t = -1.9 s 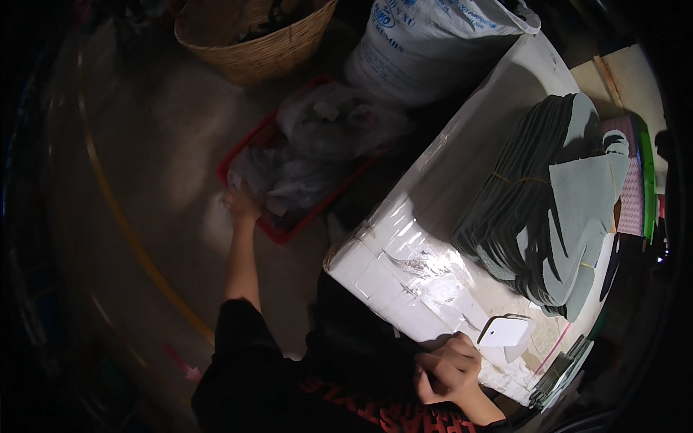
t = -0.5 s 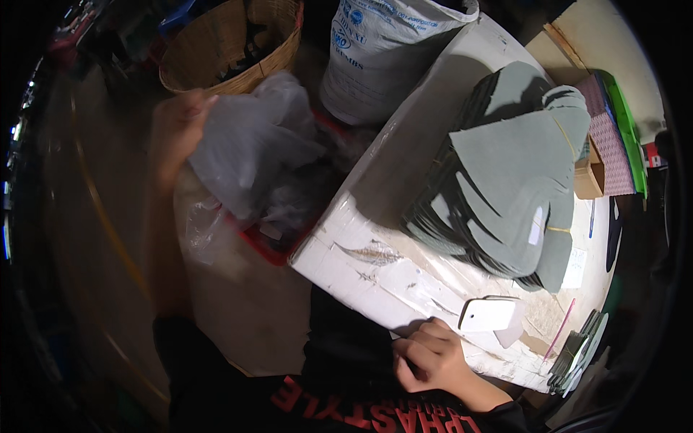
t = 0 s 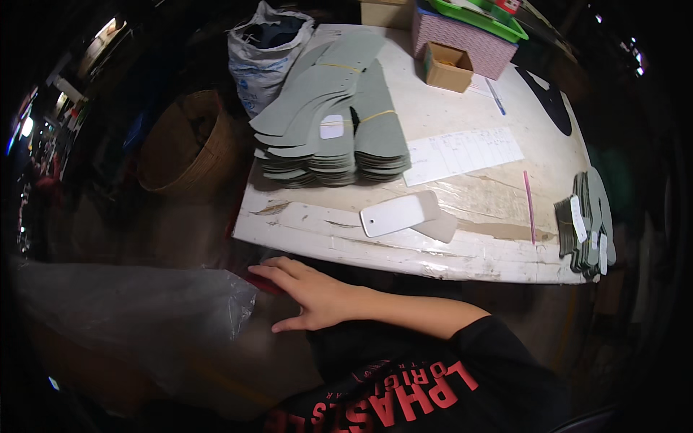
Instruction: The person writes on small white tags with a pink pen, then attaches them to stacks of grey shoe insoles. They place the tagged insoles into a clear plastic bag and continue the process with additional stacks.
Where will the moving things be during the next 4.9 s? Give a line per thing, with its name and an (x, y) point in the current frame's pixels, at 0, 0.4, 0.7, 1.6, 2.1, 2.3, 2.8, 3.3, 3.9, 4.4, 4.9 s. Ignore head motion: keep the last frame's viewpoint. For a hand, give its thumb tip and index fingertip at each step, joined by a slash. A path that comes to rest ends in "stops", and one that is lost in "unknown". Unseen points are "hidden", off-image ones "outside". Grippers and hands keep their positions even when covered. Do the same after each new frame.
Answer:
clear plastic bag: (135, 314) (208, 376) (321, 282) (496, 257) (460, 222) (484, 176) (475, 234) (446, 264) (454, 259) (442, 257) (494, 244)
banded stack of grey U-shaped shoe pieces: hidden hidden hidden (433, 254) (421, 237) (445, 213) (440, 212) stops
left hand: (278, 320)/(236, 317) (379, 245)/(337, 242) outside (441, 397)/(483, 384) (593, 36)/(616, 62) unknown
right hand: (280, 327)/(257, 268) (323, 379)/(278, 286) (391, 389)/(427, 265) (560, 378)/(547, 356) (528, 242)/(541, 214) (557, 203)/(579, 180) (529, 251)/(519, 244) (505, 268)/(490, 268) (507, 254)/(506, 243) (481, 251)/(480, 254) (500, 271)/(499, 275)

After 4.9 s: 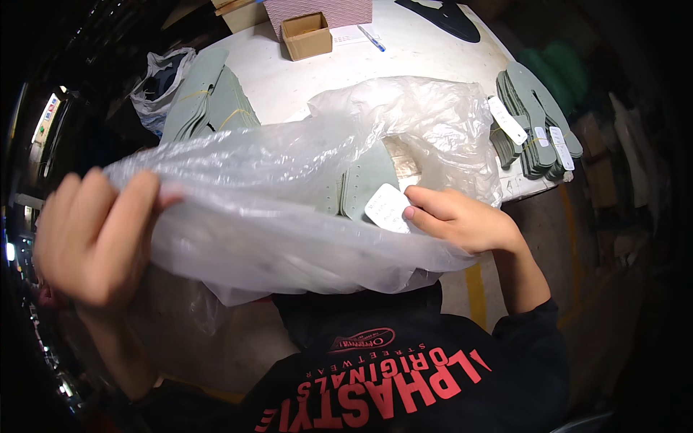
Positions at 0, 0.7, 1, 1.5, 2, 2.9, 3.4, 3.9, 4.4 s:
clear plastic bag: (325, 195) (321, 145) (366, 165) (378, 164) (370, 162) (380, 185) (379, 177) stops
white tag with handwriting: (388, 208) hidden hidden hidden (387, 129) (422, 132) (313, 187) (308, 186) (338, 160)
left hand: (171, 192)/(143, 172) outside (275, 134)/(253, 100) (357, 238)/(363, 203) (339, 223)/(343, 214) (347, 256)/(316, 246) (305, 173)/(300, 158) (299, 175)/(293, 160) (330, 149)/(322, 138)
right hand: (408, 213)/(418, 216) (391, 142)/(384, 134) (404, 150)/(395, 140) (402, 135)/(390, 128) (392, 142)/(384, 135) (437, 126)/(418, 128) (491, 128)/(486, 129) (443, 125)/(448, 119) (557, 85)/(545, 71)

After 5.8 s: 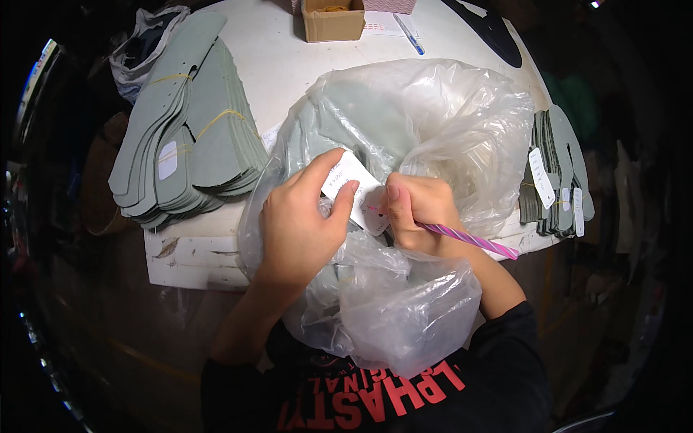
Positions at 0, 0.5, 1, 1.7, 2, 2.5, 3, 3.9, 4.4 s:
clear plastic bag: (384, 206) (384, 206) (384, 206) (384, 206) (384, 206) (399, 207) (441, 246) (396, 212) (412, 197)
banded stack of grey U-shaped shoe pieces: (346, 173) (346, 173) (346, 173) (346, 173) (346, 173) (346, 173) (346, 173) (371, 191) (382, 180)
white tag with handwriting: (355, 192) (355, 193) (356, 192) (351, 191) (294, 214) (339, 281) (433, 221) (454, 219) (472, 220)
left hand: (348, 186)/(333, 155) (347, 185)/(333, 155) (347, 185)/(333, 156) (343, 181)/(330, 156) (257, 181)/(264, 170) (345, 249)/(334, 242) (439, 212)/(423, 201) (347, 289)/(334, 300) (346, 262)/(349, 249)
right hand: (380, 191)/(387, 205) (382, 186)/(391, 203) (392, 173)/(391, 196) (475, 133)/(483, 127) (537, 129)/(528, 113) (472, 262)/(473, 242) (445, 279)/(478, 190) (438, 250)/(450, 184) (431, 233)/(454, 181)

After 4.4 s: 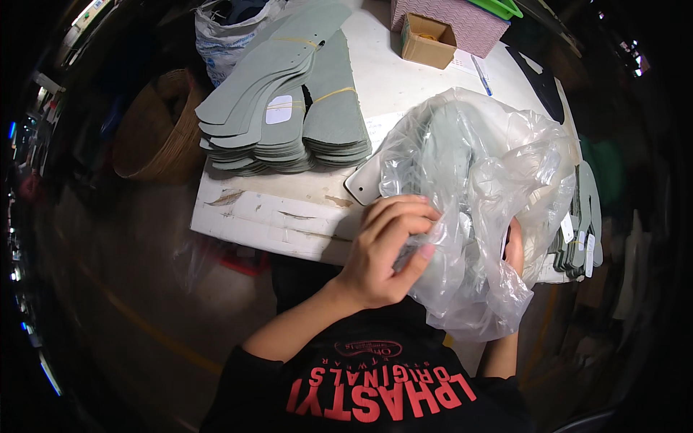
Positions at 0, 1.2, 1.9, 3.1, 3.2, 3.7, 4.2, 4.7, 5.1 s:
clear plastic bag: (471, 206) (451, 213) (440, 208) (484, 214) (471, 211) (422, 218) (422, 221) (441, 212) (437, 216)
banded stack of grey U-shaped shoe pieces: (444, 189) (445, 193) (445, 193) (445, 193) (445, 193) (445, 193) (445, 193) (444, 201) (426, 201)
white tag with handwriting: (507, 240) (498, 238) (497, 235) (495, 204) (492, 199) (508, 222) (506, 243) (502, 258) (504, 253)
bunch of blank white tags: (365, 182) hidden (422, 43) (407, 78) stops
left hand: (424, 239)/(427, 229) (354, 192)/(361, 191) (396, 45)/(379, 35) (448, 313)/(495, 285) (467, 278)/(491, 264) (282, 258)/(320, 205) (305, 245)/(317, 203) (483, 236)/(492, 217) (475, 220)/(468, 212)
right hand: (473, 244)/(496, 205) (473, 254)/(499, 211) (471, 254)/(497, 208) (485, 219)/(493, 187) (482, 209)/(489, 179) (506, 240)/(510, 216) (517, 263)/(507, 223) (514, 272)/(501, 249) (517, 266)/(507, 253)

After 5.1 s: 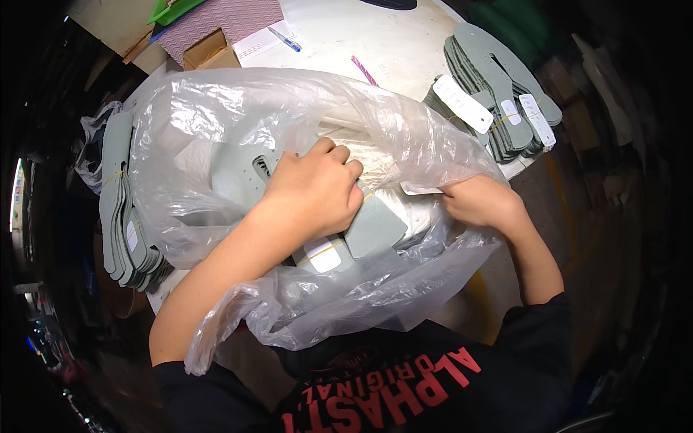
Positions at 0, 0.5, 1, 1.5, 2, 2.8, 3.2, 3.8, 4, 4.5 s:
clear plastic bag: (319, 206) (319, 220) (338, 191) (323, 184) (324, 175) (344, 166) (375, 173) stops
banded stack of grey U-shaped shoe pieces: (298, 200) (281, 224) (288, 224) (263, 200) (256, 200) (270, 195) stops
white tag with handwriting: (424, 187) (421, 189) (378, 220) (401, 218) (397, 217) (414, 201) (343, 268) (156, 135) (149, 139) (89, 142)
large banded stack of grey shoe pieces: (130, 204) (130, 204) (130, 204) (130, 204) (130, 204) (130, 204) (148, 194) (142, 201) (140, 202) (121, 212)
left hand: (345, 190)/(342, 182) (336, 323)/(364, 272) (304, 289)/(316, 264) (276, 313)/(302, 268) (357, 253)/(344, 240) (262, 237)/(264, 212) (114, 193)/(118, 189) (116, 228)/(138, 212) (125, 239)/(134, 221) (119, 243)/(128, 225)
right hand: (447, 192)/(430, 183) (445, 199)/(425, 189) (409, 232)/(349, 188) (430, 229)/(380, 182) (436, 216)/(380, 184) (441, 209)/(387, 185) (367, 267)/(277, 240) (138, 158)/(178, 156) (139, 162)/(172, 155) (94, 166)/(101, 147)

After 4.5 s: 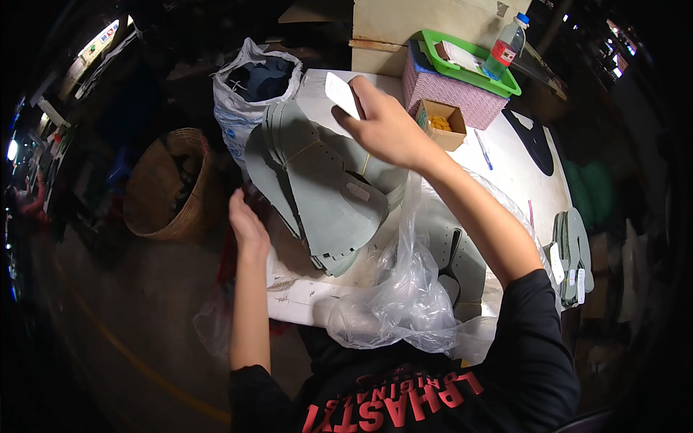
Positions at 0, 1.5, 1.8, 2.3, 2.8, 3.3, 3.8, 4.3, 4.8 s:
white tag with handwriting: (342, 95) (375, 177) hidden hidden hidden (590, 211) (568, 258) (559, 274) (557, 264)
large banded stack of grey shoe pieces: (323, 184) (320, 192) (322, 197) (339, 206) (325, 202) (456, 343) (535, 294) (505, 287) (507, 269)
left hand: (236, 188)/(248, 177) (277, 144)/(295, 157) (280, 142)/(301, 156) (285, 138)/(309, 155) (235, 151)/(269, 152) (135, 272)/(307, 158) (581, 245)/(561, 247) (512, 233)/(507, 243) (515, 238)/(493, 213)
right hand: (332, 121)/(346, 111) (376, 174)/(369, 208) (376, 161)/(368, 183) (394, 173)/(374, 185) (382, 167)/(363, 164) (601, 236)/(496, 194) (583, 260)/(567, 251) (552, 270)/(537, 260) (549, 258)/(540, 254)

